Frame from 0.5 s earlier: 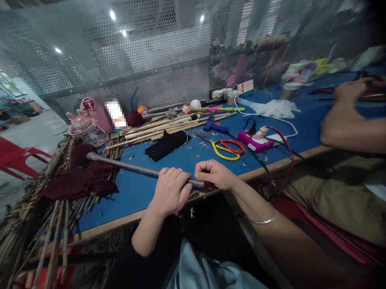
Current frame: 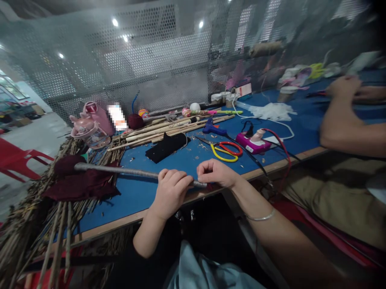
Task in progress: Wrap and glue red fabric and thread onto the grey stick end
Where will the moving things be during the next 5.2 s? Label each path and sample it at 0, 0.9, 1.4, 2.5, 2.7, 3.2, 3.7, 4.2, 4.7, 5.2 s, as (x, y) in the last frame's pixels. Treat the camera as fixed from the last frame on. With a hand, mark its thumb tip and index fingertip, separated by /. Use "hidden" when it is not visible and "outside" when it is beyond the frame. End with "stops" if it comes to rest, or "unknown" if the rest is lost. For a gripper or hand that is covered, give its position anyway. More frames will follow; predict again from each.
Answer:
grey stick with maroon ball head: (133, 173) (134, 171) (139, 171) (143, 172) (144, 172) (143, 171) (142, 170) stops
blue hot glue gun: (213, 129) (211, 127) (214, 124) (233, 144) (219, 129) stops
scissors with red and yellow handles: (221, 148) (221, 148) (221, 148) (221, 148) (221, 148) (221, 148) (234, 145) (257, 207) (234, 192) (227, 190)
left hand: (190, 184)/(193, 180) (190, 183)/(191, 177) (193, 185)/(190, 179) (194, 188)/(191, 181) (192, 187)/(192, 182) (192, 183)/(193, 180) (193, 184)/(190, 177) (195, 185)/(188, 174) (193, 185)/(185, 175) (185, 181)/(183, 159)
right hand: (198, 179)/(202, 179) (213, 135)/(215, 128) (214, 129)/(215, 136) (233, 151)/(230, 153) (220, 134)/(219, 124) (221, 139)/(217, 130) (222, 159)/(222, 146) (245, 214)/(240, 191) (226, 204)/(223, 181) (217, 201)/(217, 177)

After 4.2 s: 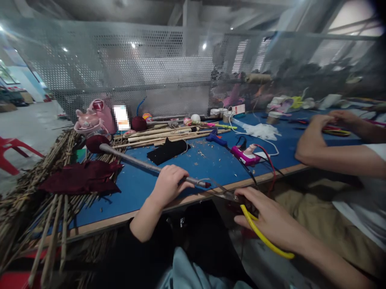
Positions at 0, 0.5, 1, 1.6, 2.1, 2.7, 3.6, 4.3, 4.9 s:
scissors with red and yellow handles: (247, 210) (229, 196) (223, 194) (223, 195) (218, 171) (222, 168) stops
left hand: (196, 187)/(188, 177) (193, 187)/(186, 177) (185, 183)/(185, 162) (188, 186)/(181, 155) (190, 185)/(187, 180) (190, 184)/(188, 180) stops
right hand: (237, 217)/(233, 196) (222, 206)/(220, 186) (214, 203)/(215, 182) (215, 202)/(215, 189) (218, 172)/(215, 163) (193, 188)/(198, 194) (207, 170)/(214, 186) (205, 177)/(202, 173) (196, 184)/(195, 181)

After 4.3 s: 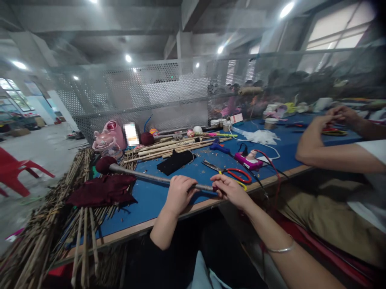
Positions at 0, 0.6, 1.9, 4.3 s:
grey stick with maroon ball head: (157, 179) (159, 181) (178, 191) (175, 182)
blue hot glue gun: (218, 147) (218, 147) (218, 147) (220, 202)
left hand: (199, 190)/(197, 184) (199, 190)/(199, 185) (219, 218)/(232, 217) (181, 224)/(187, 219)
right hand: (214, 184)/(211, 180) (207, 190)/(205, 188) (175, 183)/(176, 187) (225, 208)/(222, 217)

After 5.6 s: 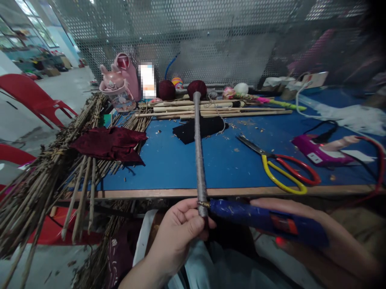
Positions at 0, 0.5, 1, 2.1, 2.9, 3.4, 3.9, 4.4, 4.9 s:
grey stick with maroon ball head: (199, 154) (200, 155) (200, 155) (196, 154) (193, 157) (191, 151) stops
blue hot glue gun: (271, 223) (270, 248) (291, 247) (265, 203) (309, 160) (267, 113) (289, 112) (279, 101) (272, 114)
left hand: (205, 217)/(208, 203) (205, 218)/(209, 203) (206, 216)/(208, 203) (202, 215)/(204, 201) (195, 209)/(189, 212) unknown
right hand: (276, 239)/(263, 207) (287, 240)/(275, 217) (298, 250)/(279, 219) (270, 205)/(257, 213) (293, 175)/(281, 160) (274, 124)/(265, 110) (285, 125)/(276, 110) (274, 110)/(274, 107) (277, 121)/(267, 112)

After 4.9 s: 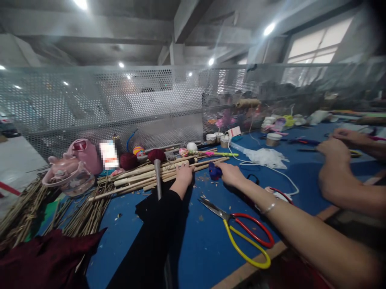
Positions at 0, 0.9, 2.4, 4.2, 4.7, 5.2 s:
grey stick with maroon ball head: (161, 211) (160, 224) (162, 233) (166, 222) (180, 236) (171, 236)
left hand: (195, 174)/(193, 169) outside outside outside unknown
right hand: (222, 174)/(213, 167) (153, 247)/(165, 247) (164, 257)/(160, 250) unknown

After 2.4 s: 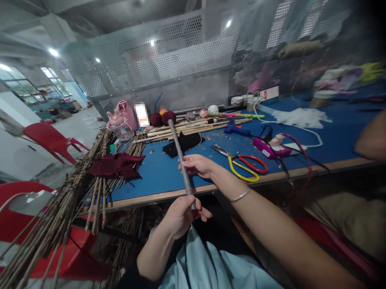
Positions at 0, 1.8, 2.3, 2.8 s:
grey stick with maroon ball head: (182, 164) (185, 156) (193, 158) (187, 151)

